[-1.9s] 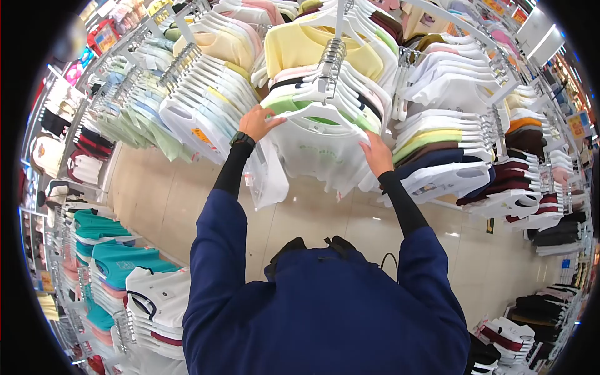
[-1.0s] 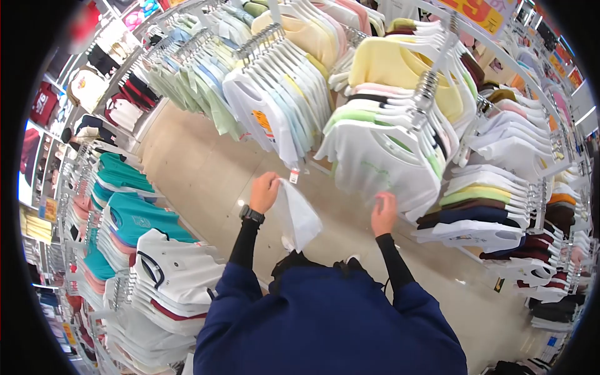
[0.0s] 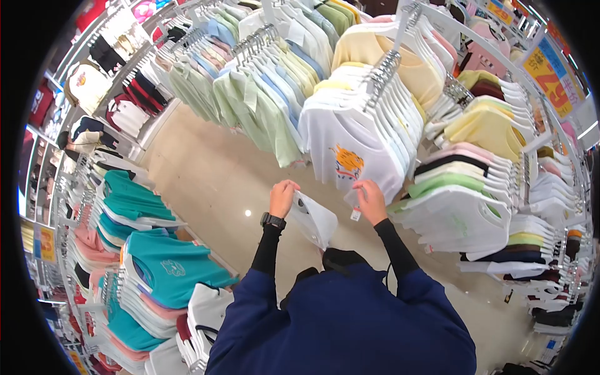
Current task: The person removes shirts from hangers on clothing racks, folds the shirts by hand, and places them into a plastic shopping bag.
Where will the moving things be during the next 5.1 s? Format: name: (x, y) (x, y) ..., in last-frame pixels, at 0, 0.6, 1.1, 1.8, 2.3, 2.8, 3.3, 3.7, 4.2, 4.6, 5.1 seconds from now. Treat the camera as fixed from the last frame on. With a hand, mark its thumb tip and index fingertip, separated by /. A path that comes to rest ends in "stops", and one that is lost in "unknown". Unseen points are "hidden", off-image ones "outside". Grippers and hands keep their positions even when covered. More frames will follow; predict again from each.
translucent plastic bag: (314, 219) (285, 156) (293, 145) (256, 191) (272, 168) (262, 178) (255, 179) (206, 156) (183, 145) (199, 155) (216, 156)
white T-shirt with orange print: (348, 157) (343, 151) (337, 150) (328, 170) (329, 160) (324, 166) (284, 170) (262, 156) (270, 147) (280, 153) (288, 181)
white plastic hanger: (358, 115) (358, 115) (358, 119) (358, 124) (363, 124) (343, 108) (360, 115) stops
left hand: (290, 185)/(296, 188) (297, 120)/(294, 103) (298, 124)/(298, 110) (281, 153)/(286, 156) (272, 129)/(276, 136) (300, 147)/(300, 150) (275, 132)/(276, 137) (222, 92)/(223, 102) (209, 101)/(210, 113) (237, 141)/(250, 131) (262, 147)/(277, 145)
right hand: (361, 191)/(357, 188) (347, 126)/(348, 120) (337, 114)/(334, 116) (327, 122)/(323, 132) (331, 113)/(332, 119) (323, 95)/(315, 95) (301, 174)/(322, 163) (317, 175)/(316, 166) (318, 126)/(311, 132) (244, 137)/(246, 139) (293, 173)/(295, 157)

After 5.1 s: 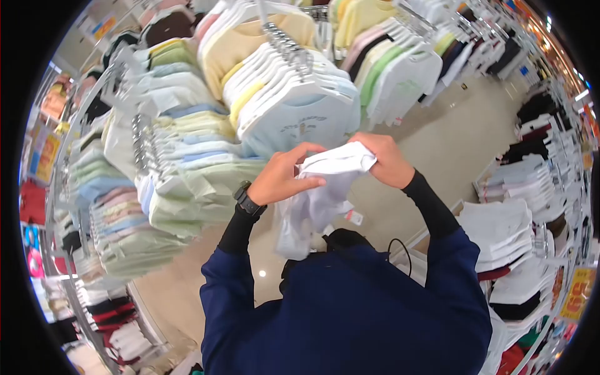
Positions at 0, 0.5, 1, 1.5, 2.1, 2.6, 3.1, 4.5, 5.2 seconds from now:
translucent plastic bag: (292, 234) (385, 142) (471, 128) (485, 94) (484, 70) (513, 75) (513, 70) hidden (522, 51)
white T-shirt with orange print: (330, 183) (444, 139) (485, 98) (498, 76) (493, 77) (518, 72) (519, 72) (521, 61) (510, 52)
left hand: (319, 173)/(326, 157) (400, 112)/(400, 107) (472, 115)/(470, 107) (493, 84)/(492, 89) (494, 65)/(492, 70) (510, 59)/(506, 53) (519, 69)/(515, 68) (518, 52)/(516, 53) (518, 45)/(517, 46)
right hand: (360, 158)/(350, 146) (466, 136)/(456, 131) (498, 77)/(492, 77) (511, 66)/(505, 64) (498, 88)/(500, 83) (523, 75)/(524, 72) (520, 70)/(521, 69) (521, 63)/(518, 61) (506, 65)/(505, 66)

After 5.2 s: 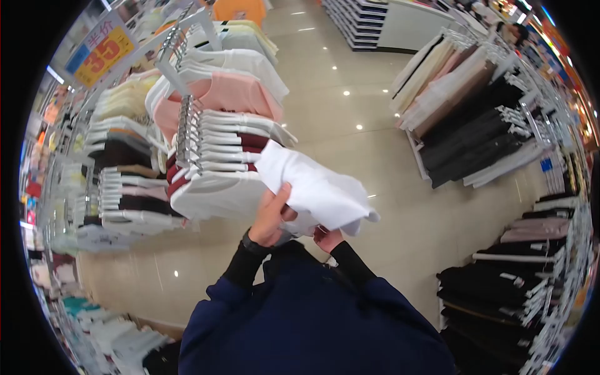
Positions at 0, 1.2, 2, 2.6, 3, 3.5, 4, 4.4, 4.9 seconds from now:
translucent plastic bag: (298, 225) (327, 89) (318, 17) outside (225, 7) (199, 6) (184, 27) (164, 37) (137, 69)
white T-shirt with orange print: (317, 190) (328, 57) (318, 5) (274, 22) (249, 29) (221, 40) (198, 51) (184, 59) (139, 68)
left hand: (289, 184)/(296, 182) (346, 62)/(339, 57) (307, 15)/(304, 19) outside outside/(233, 0) (208, 2)/(207, 3) (178, 31)/(180, 32) (163, 40)/(164, 41) (134, 73)/(133, 75)
right hand: (329, 218)/(319, 221) (342, 55)/(333, 59) (328, 2)/(320, 4) (275, 27)/(267, 25) (235, 29)/(230, 32) (216, 40)/(212, 45) (193, 52)/(191, 55) (173, 65)/(172, 69) (145, 80)/(144, 82)

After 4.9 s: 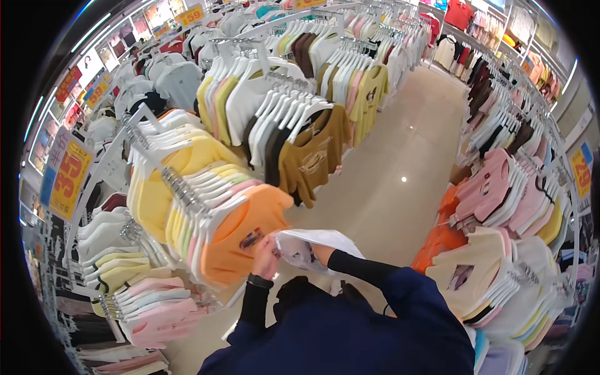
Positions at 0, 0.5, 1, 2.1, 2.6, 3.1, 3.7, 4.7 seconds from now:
translucent plastic bag: (314, 248) (363, 183) (419, 120) (444, 95) (434, 59) (439, 54) (440, 51) (431, 41)
light gray T-shirt: hidden (371, 173) (440, 117) (456, 81) (445, 74) (445, 54) (444, 46) (426, 44)
left hand: (273, 237)/(279, 233) (346, 166)/(349, 162) (405, 108)/(407, 107) (446, 75)/(448, 77) (447, 54)/(450, 58) (443, 44)/(445, 47) (434, 38)/(432, 40) (425, 36)/(425, 36)
right hand: (316, 250)/(318, 245) (394, 171)/(384, 164) (452, 111)/(449, 105) (474, 75)/(472, 72) (458, 78)/(456, 80) (454, 60)/(455, 58) (445, 39)/(441, 38) (423, 47)/(423, 44)

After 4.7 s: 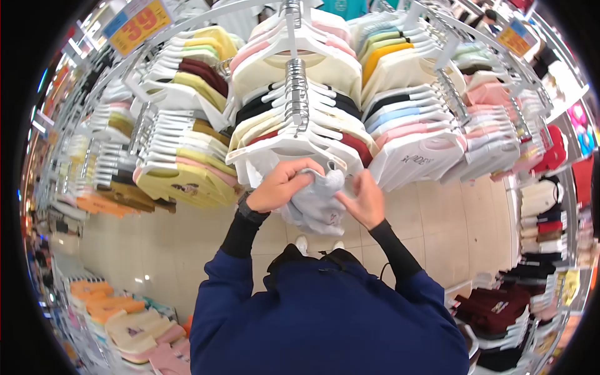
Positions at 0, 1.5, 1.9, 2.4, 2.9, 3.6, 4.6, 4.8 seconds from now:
translucent plastic bag: (298, 214) (236, 244) (258, 264) (256, 249) (211, 254) (234, 261) (252, 261) (239, 258)
light gray T-shirt: (319, 199) (250, 210) (278, 227) (281, 219) (260, 230) (264, 225) (283, 221) (274, 219)
white plastic hanger: (293, 143) (293, 143) (293, 143) (293, 143) (290, 145) (301, 219) (294, 191) (278, 182)
left hand: (309, 177)/(320, 175) (232, 199)/(231, 197) (274, 224)/(263, 212) (251, 212)/(253, 202) (242, 208)/(238, 204) (241, 207)/(235, 195) (262, 209)/(264, 190) (238, 209)/(238, 189)
right hand: (339, 192)/(356, 183) (247, 203)/(242, 190) (265, 210)/(263, 202) (297, 204)/(287, 192) (302, 159)/(308, 148) (324, 240)/(325, 229) (315, 201)/(310, 189) (350, 189)/(355, 182)

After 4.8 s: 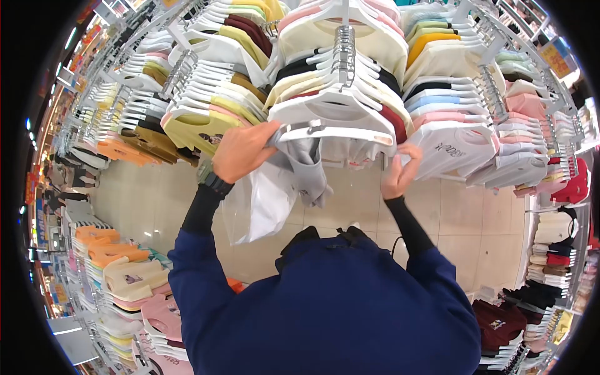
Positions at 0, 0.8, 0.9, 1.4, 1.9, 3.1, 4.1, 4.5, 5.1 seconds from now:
translucent plastic bag: (261, 202) (262, 211) (261, 209) (270, 206) (265, 202) (273, 167) (286, 193) (340, 252) (472, 226)
light gray T-shirt: (306, 167) (316, 166) (319, 163) (303, 161) (316, 162) (339, 158) (353, 141) (362, 154) (372, 148)
white plastic hanger: (317, 130) (288, 142) (293, 140) (298, 138) (320, 119) (343, 113) (344, 105) stops
left hand: (270, 150)/(275, 129) (263, 160)/(256, 147) (264, 160)/(258, 148) (276, 156)/(272, 143) (275, 150)/(266, 138) (296, 133)/(287, 127) (259, 176)/(260, 173) (326, 208)/(323, 203) (462, 208)/(467, 204)
right hand: (387, 153)/(392, 147) (379, 133)/(376, 125) (380, 133)/(377, 124) (327, 153)/(326, 136) (344, 131)/(350, 117) (385, 148)/(391, 143) (389, 140)/(393, 129) (395, 202)/(394, 196) (481, 240)/(478, 238)

